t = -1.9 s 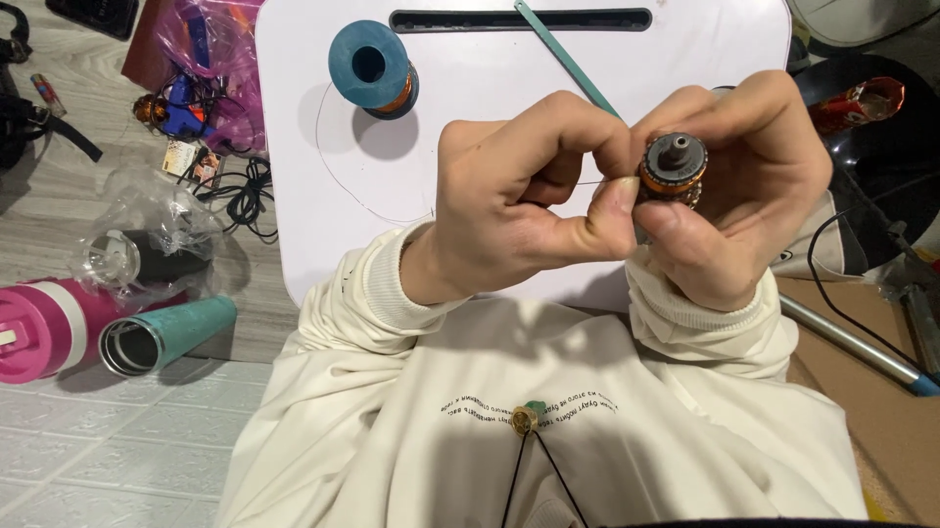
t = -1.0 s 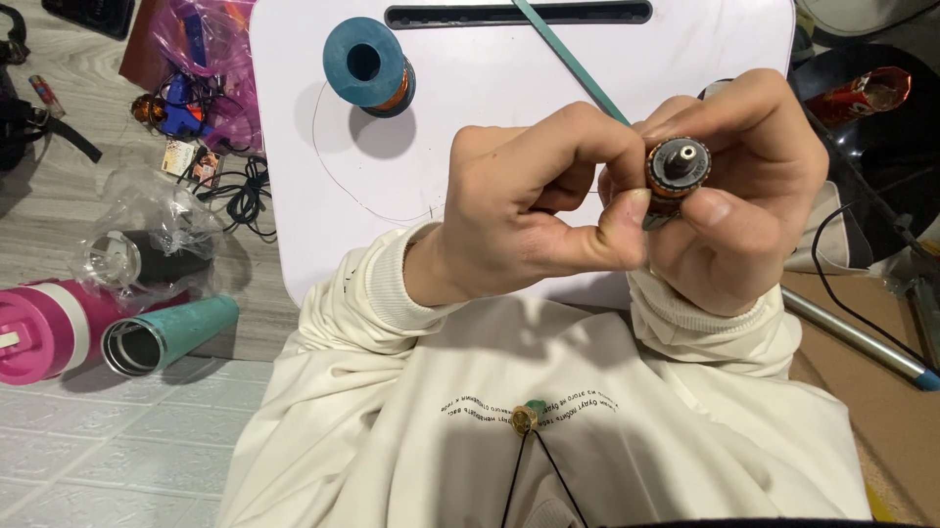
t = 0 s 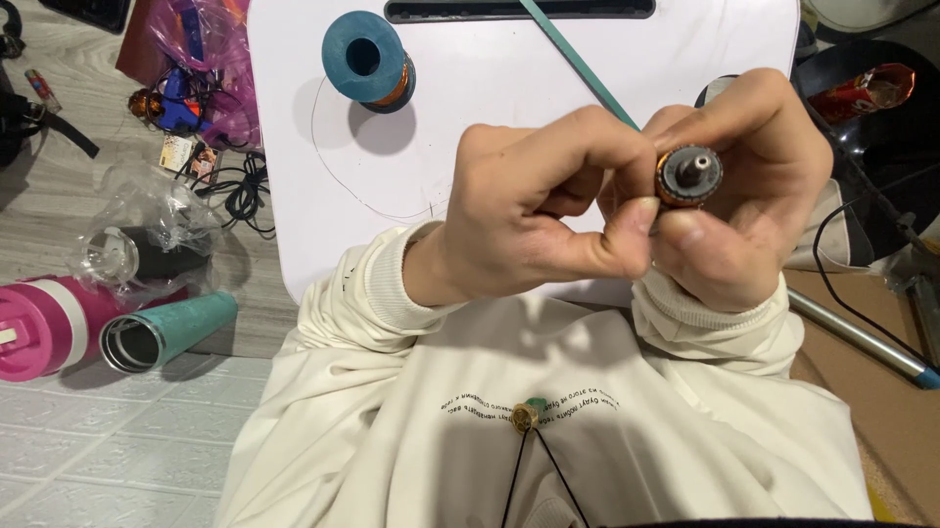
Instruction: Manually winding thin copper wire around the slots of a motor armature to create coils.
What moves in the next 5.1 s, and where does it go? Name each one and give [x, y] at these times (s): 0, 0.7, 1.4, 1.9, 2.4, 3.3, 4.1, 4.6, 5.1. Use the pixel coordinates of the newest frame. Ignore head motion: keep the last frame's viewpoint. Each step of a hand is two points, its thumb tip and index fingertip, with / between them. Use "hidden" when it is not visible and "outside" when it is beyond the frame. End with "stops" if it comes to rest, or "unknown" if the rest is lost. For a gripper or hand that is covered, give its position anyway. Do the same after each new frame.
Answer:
copper-wound motor armature: [686, 177] [673, 147] [674, 151] [676, 159] [685, 174] [694, 178] [693, 172] [672, 151] [688, 164]
thin copper wire: [605, 201] [598, 172] [599, 178] [596, 181] [598, 182] [603, 185] [595, 175] [585, 165] [603, 172]
left hand: [648, 214]/[634, 196] [633, 190]/[623, 166] [647, 190]/[629, 166] [639, 190]/[626, 169] [648, 194]/[626, 172] [666, 194]/[634, 167] [636, 178]/[619, 162] [618, 170]/[613, 148] [641, 180]/[625, 157]
right hand: [680, 216]/[687, 152] [647, 191]/[681, 102] [701, 198]/[640, 101] [692, 199]/[656, 94] [696, 208]/[662, 105] [694, 213]/[660, 103] [654, 193]/[720, 136] [634, 186]/[660, 87] [704, 196]/[669, 105]

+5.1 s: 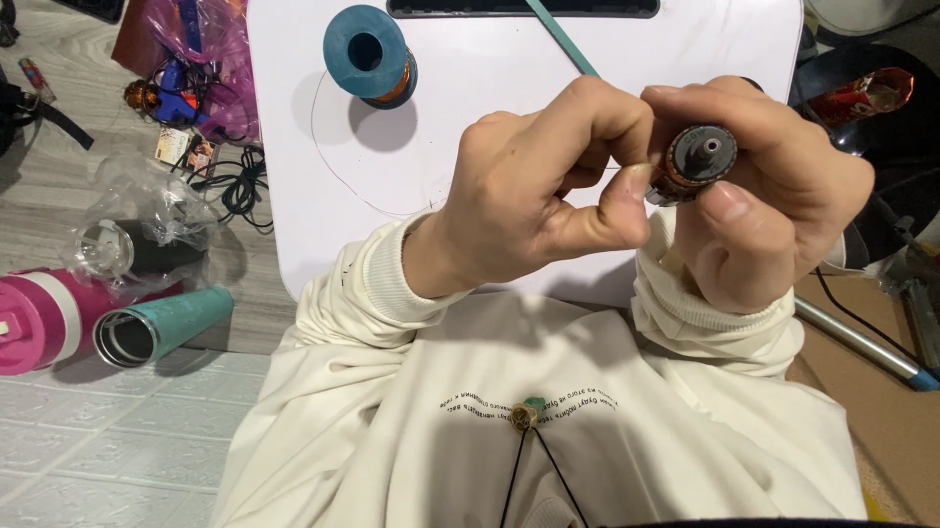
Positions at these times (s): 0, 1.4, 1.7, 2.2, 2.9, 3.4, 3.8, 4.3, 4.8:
copper-wound motor armature: [693, 163] [695, 183] [704, 185] [709, 188] [678, 154] [691, 168] [705, 181] [717, 194] [734, 204]
left hand: [648, 177]/[632, 154] [672, 191]/[641, 162] [673, 195]/[642, 166] [676, 195]/[653, 158] [644, 165]/[619, 139] [674, 196]/[633, 151] [669, 180]/[640, 148] [657, 170]/[635, 147] [663, 164]/[634, 140]
right hand: [709, 195]/[675, 104] [704, 218]/[684, 102] [699, 220]/[679, 105] [689, 231]/[682, 88] [654, 192]/[668, 111] [700, 195]/[726, 105] [732, 196]/[737, 121] [740, 211]/[737, 139] [750, 227]/[750, 152]

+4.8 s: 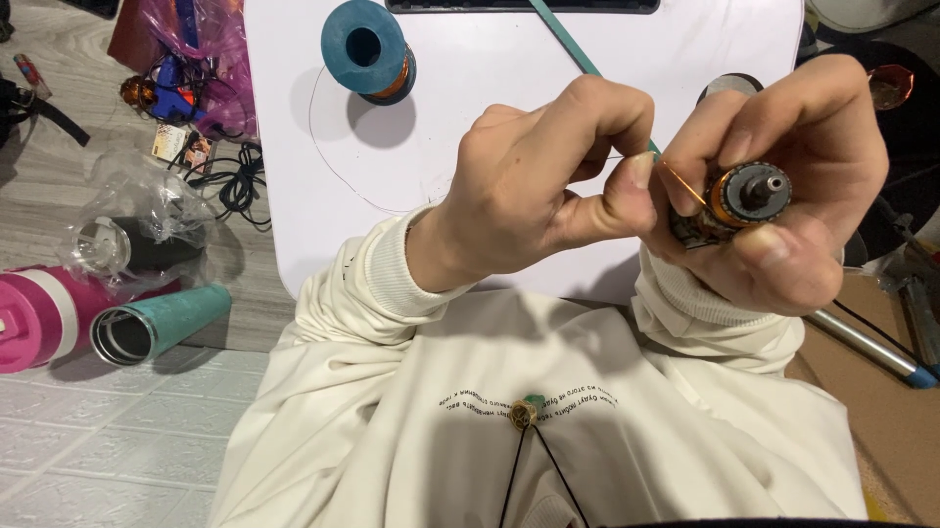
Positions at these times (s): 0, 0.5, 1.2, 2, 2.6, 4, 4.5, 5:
copper-wound motor armature: [739, 201] [742, 177] [724, 146] [723, 162] [739, 170] [703, 173] [717, 173] [716, 168]
thin copper wire: [614, 158] [608, 141] [595, 133] [597, 142] [604, 155] [601, 153] [613, 165] [610, 161]
left hand: [667, 160]/[637, 135] [638, 140]/[626, 123] [617, 132]/[609, 110] [617, 139]/[613, 123] [629, 151]/[624, 137] [641, 152]/[618, 134] [649, 156]/[634, 142] [649, 157]/[634, 142]
right hand: [755, 225]/[756, 148] [709, 200]/[774, 117] [719, 173]/[727, 95] [730, 180]/[744, 121] [727, 194]/[738, 130] [734, 197]/[713, 133] [723, 196]/[729, 137] [683, 196]/[751, 101]

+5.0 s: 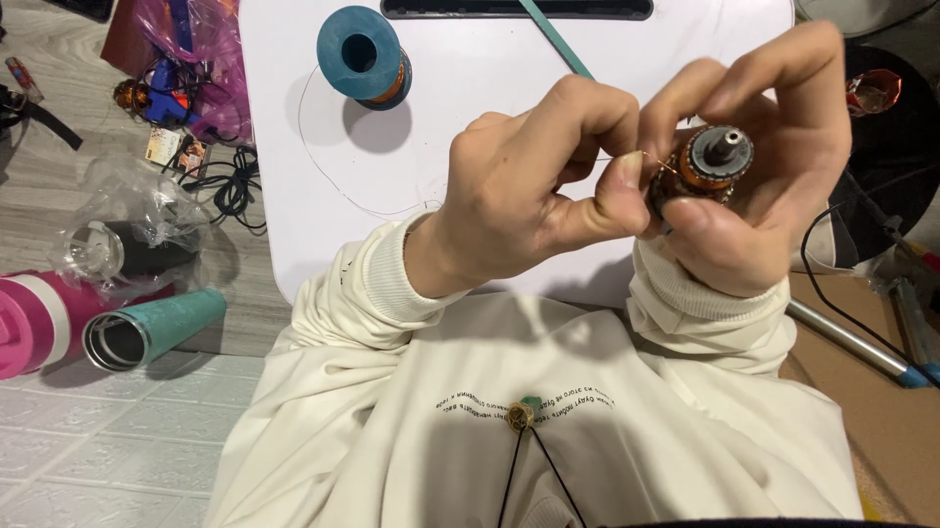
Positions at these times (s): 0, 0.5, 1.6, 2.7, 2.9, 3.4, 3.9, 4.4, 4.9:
copper-wound motor armature: [707, 166] [696, 157] [694, 170] [716, 170] [721, 171] [693, 148] [697, 167] [710, 180] [708, 185]
thin copper wire: [602, 160] [592, 154] [602, 167] [606, 175] [602, 176] [585, 156] [597, 172] [603, 184] [599, 186]
left hand: [640, 155]/[625, 140] [624, 151]/[611, 129] [641, 164]/[625, 145] [649, 184]/[638, 157] [646, 182]/[635, 166] [626, 169]/[618, 143] [640, 180]/[630, 157] [647, 202]/[629, 175] [630, 200]/[620, 175]
right hand: [675, 194]/[739, 99] [665, 193]/[736, 113] [723, 188]/[716, 122] [717, 201]/[740, 112] [702, 195]/[739, 119] [693, 176]/[685, 99] [713, 188]/[707, 121] [735, 200]/[704, 139] [728, 208]/[695, 151]

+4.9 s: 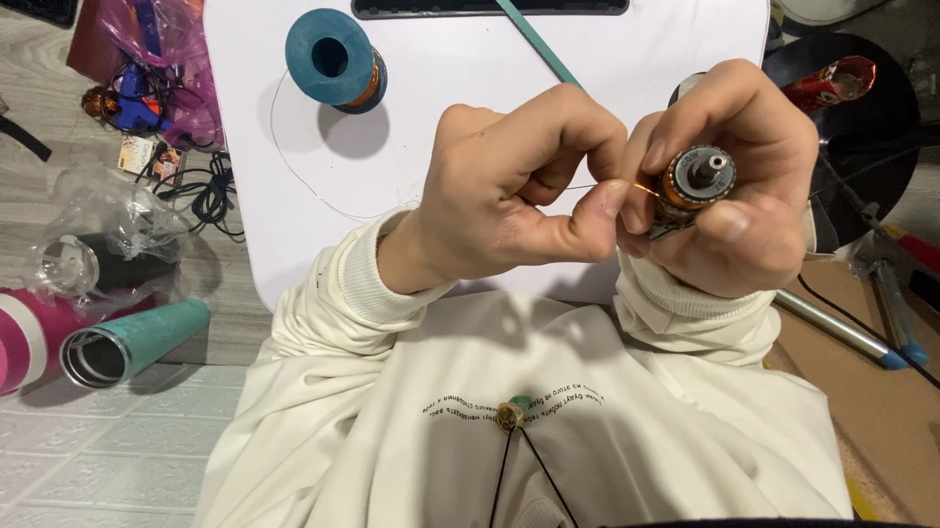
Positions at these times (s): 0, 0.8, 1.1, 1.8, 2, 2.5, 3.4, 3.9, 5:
copper-wound motor armature: [692, 183] [681, 184] [658, 156] [671, 174] [669, 180] [668, 185] [666, 177] [645, 159] [651, 166]
thin copper wire: [582, 186] [572, 179] [560, 161] [575, 172] [573, 176] [573, 178] [569, 175] [561, 164] [568, 181]
left hand: [614, 200]/[603, 175] [612, 191]/[598, 165] [602, 174]/[579, 148] [611, 181]/[599, 153] [610, 186]/[598, 159] [611, 190]/[600, 158] [608, 185]/[594, 158] [598, 170]/[583, 147] [618, 186]/[599, 167]
right hand: [712, 207]/[678, 149] [665, 216]/[692, 133] [652, 194]/[681, 121] [703, 188]/[685, 137] [677, 205]/[684, 140] [693, 201]/[687, 144] [638, 212]/[692, 132] [653, 187]/[670, 111] [682, 194]/[651, 133]

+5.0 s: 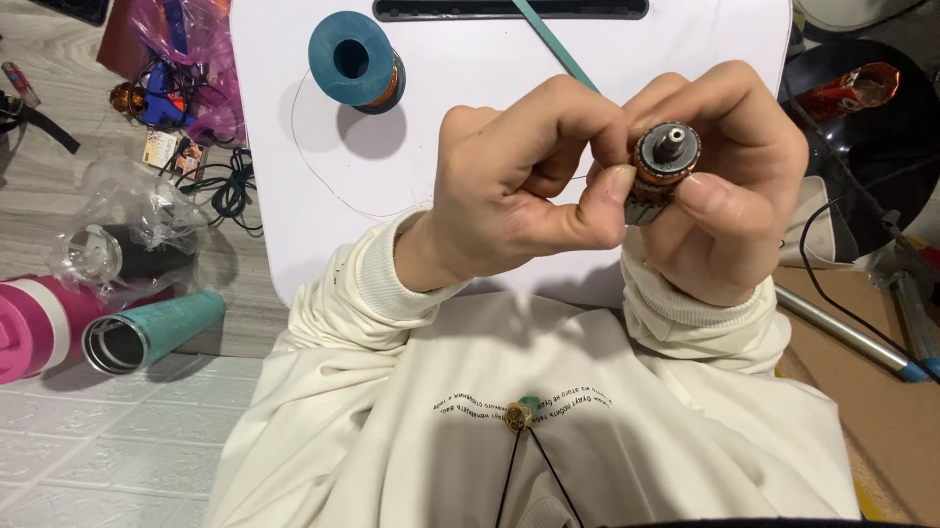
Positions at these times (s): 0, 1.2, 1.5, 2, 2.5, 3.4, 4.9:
copper-wound motor armature: [661, 164] [675, 158] [671, 159] [682, 179] [693, 184] [683, 184] [666, 156]
right hand: [692, 192]/[661, 131] [648, 197]/[670, 132] [655, 202]/[660, 134] [712, 212]/[664, 151] [718, 216]/[686, 168] [715, 203]/[668, 163] [688, 183]/[665, 123]

